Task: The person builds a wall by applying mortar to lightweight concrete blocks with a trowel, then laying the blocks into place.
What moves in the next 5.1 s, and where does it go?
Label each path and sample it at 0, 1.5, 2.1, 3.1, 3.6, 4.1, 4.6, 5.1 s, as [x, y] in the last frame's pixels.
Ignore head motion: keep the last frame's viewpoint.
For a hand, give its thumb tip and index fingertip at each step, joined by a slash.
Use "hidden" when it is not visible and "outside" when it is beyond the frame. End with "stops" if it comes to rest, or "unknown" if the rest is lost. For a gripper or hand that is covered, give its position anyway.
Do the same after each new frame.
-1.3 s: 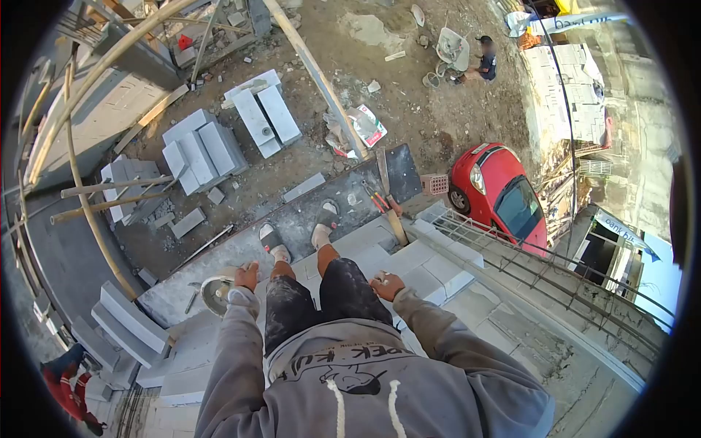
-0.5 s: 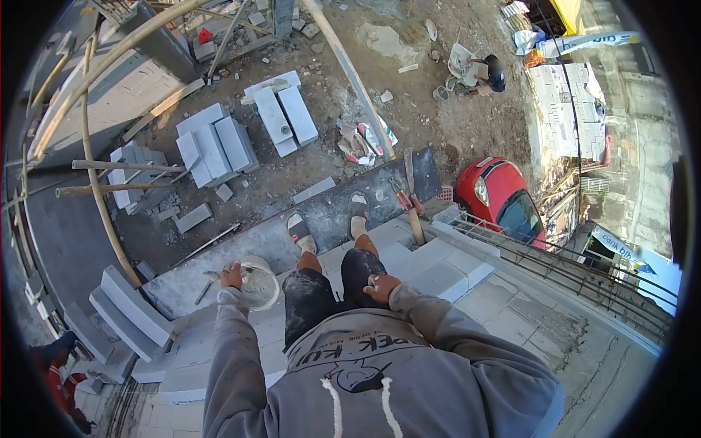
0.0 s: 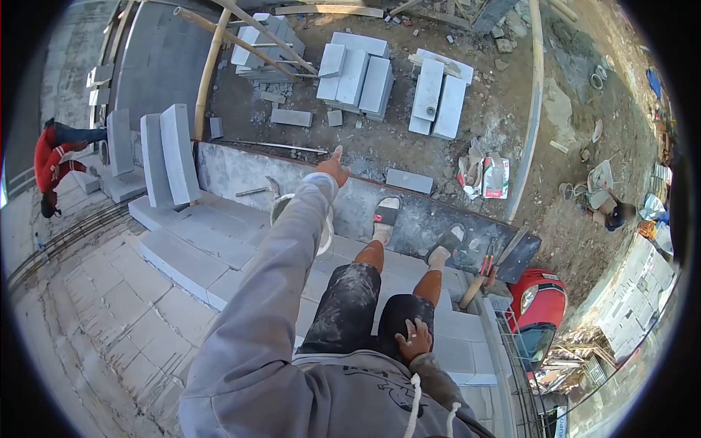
rusty hand saw: [507, 251] [511, 247] [525, 255] [501, 256] [473, 256] [370, 196] [279, 148] [194, 180]
left hand: [349, 169]/[335, 147] [425, 278]/[423, 268] [430, 286]/[421, 281] [224, 271]/[228, 268] [306, 321]/[310, 316] [229, 285]/[232, 280] [188, 249]/[195, 248] [132, 238]/[138, 238]
right hand: [398, 336]/[410, 322] [496, 268]/[500, 269] [513, 272]/[510, 277] [464, 344]/[469, 346] [474, 300]/[483, 301] [440, 269]/[449, 269] [276, 192]/[285, 198] [188, 202]/[196, 207]

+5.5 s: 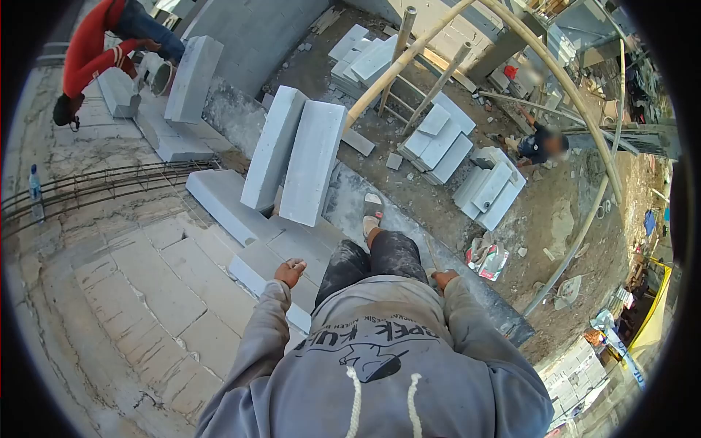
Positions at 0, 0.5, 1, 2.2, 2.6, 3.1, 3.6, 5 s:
rusty hand saw: [432, 253] [422, 218] [392, 241] [428, 256] [427, 257] [427, 257] [427, 257] hidden
small metal hammer: [380, 240] [380, 240] [380, 240] [380, 240] [380, 240] [409, 247] [466, 271] [447, 263]
left hand: [302, 261]/[301, 259] [323, 251]/[315, 248] [316, 266]/[315, 263] [311, 160]/[302, 154] [316, 158]/[307, 151] [320, 158]/[312, 149] [337, 150]/[329, 140] [325, 155]/[315, 144]
right hand: [432, 274]/[441, 279] [411, 246]/[418, 254] [390, 284]/[397, 282] [409, 262]/[410, 269] [398, 246]/[397, 254] [408, 248]/[412, 254] [461, 261]/[457, 264] [417, 164]/[423, 161]

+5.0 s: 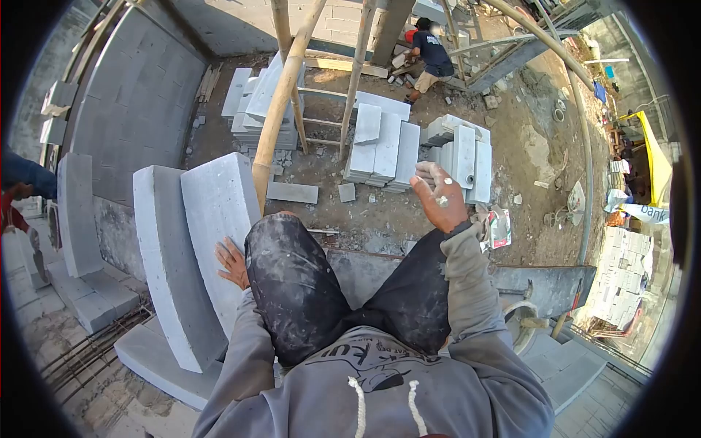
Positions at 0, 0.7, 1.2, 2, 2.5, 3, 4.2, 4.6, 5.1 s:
right hand: [418, 180]/[422, 168] [364, 213]/[373, 202] [370, 209]/[377, 198] [369, 203]/[379, 190] [364, 202]/[379, 185] [364, 199]/[377, 186] [350, 206]/[359, 196] [348, 206]/[357, 195] [343, 209]/[351, 198]

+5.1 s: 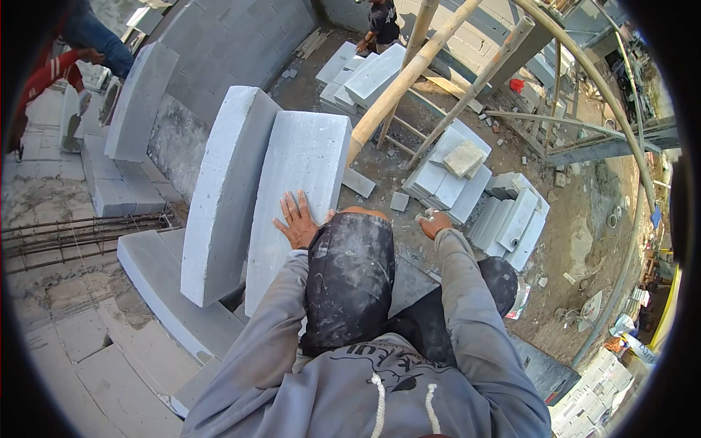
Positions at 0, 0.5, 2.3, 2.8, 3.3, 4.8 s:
right hand: [420, 218]/[429, 212] [418, 219]/[426, 213] [434, 216]/[445, 211] [422, 225]/[432, 222] [417, 226]/[423, 225] [418, 234]/[424, 235]

